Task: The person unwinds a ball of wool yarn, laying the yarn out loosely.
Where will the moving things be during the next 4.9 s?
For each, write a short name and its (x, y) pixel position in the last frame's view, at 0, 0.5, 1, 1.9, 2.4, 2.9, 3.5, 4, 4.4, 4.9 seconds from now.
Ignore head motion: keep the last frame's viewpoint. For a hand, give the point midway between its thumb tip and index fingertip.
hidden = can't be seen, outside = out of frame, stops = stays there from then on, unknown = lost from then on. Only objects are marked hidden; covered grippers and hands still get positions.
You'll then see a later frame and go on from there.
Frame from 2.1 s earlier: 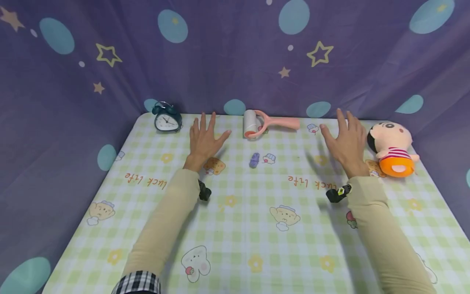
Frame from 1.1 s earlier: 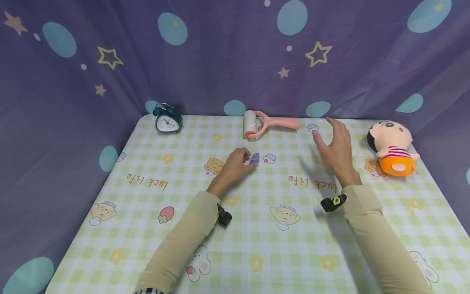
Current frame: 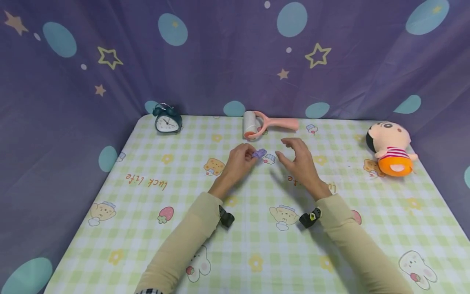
small purple ball of yarn: (259, 154) (262, 152) (262, 153) (261, 151) (255, 151) (249, 146) (244, 148) (237, 148) (234, 147) (229, 147)
left hand: (251, 155) (256, 153) (257, 153) (251, 151) (245, 151) (239, 147) (234, 149) (226, 148) (223, 148) (219, 147)
right hand: (274, 146) (263, 152) (260, 152) (275, 144) (283, 140) (291, 139) (311, 133) (329, 134) (346, 132) (370, 130)

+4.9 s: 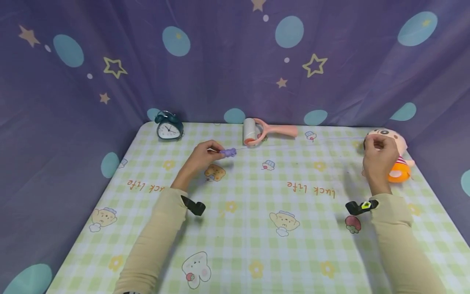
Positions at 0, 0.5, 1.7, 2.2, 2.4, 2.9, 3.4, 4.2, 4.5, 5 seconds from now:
small purple ball of yarn: (229, 153) (226, 152) (233, 151) (237, 151) (239, 151) (241, 152) stops
left hand: (219, 153) (216, 152) (223, 151) (226, 151) (228, 151) (230, 152) stops
right hand: (366, 135) (378, 136) (344, 164) (324, 148) (306, 145) (267, 149) (247, 154) (247, 152) (254, 146) (264, 143)

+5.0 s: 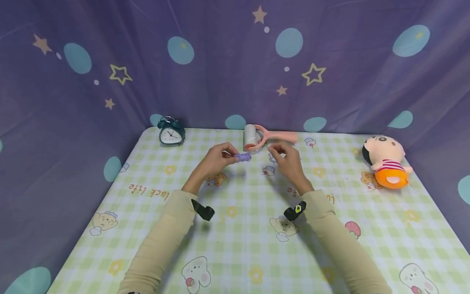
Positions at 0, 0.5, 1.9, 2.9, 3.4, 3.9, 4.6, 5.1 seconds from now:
small purple ball of yarn: (244, 157) (243, 154) (240, 155) (238, 157) (235, 157) (234, 158) (235, 158) (238, 158)
left hand: (233, 157) (233, 155) (229, 155) (228, 157) (225, 157) (224, 157) (225, 157) (229, 157)
right hand: (264, 148) (271, 153) (305, 148) (338, 145) (358, 142) (370, 140) (353, 151) (329, 165)

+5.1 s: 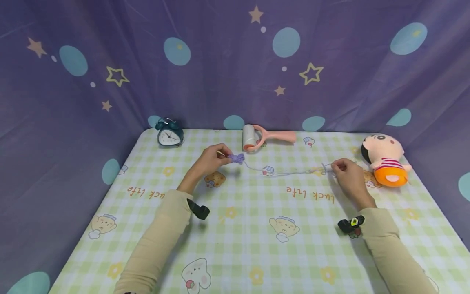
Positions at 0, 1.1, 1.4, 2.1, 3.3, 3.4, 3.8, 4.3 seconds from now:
right hand: (328, 165) (293, 154) (271, 159) (245, 165) (267, 162) (269, 159) (275, 159) (276, 166)

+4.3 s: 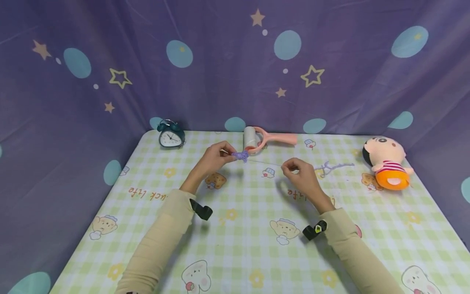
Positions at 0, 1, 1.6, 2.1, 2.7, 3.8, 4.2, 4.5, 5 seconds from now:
right hand: (277, 168) (289, 161) (300, 159) (308, 158) (327, 155) (352, 156) (348, 161) (336, 167) (318, 158)

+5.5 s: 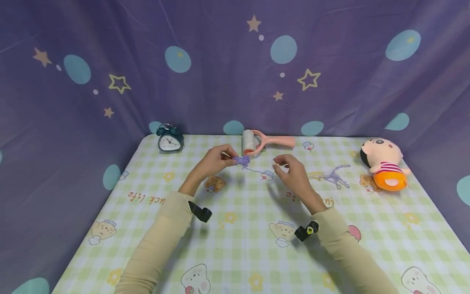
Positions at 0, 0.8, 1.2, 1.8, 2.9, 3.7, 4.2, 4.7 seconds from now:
right hand: (269, 162) (245, 176) (254, 173) (270, 160) (293, 158) (307, 155) (324, 155) (336, 158)

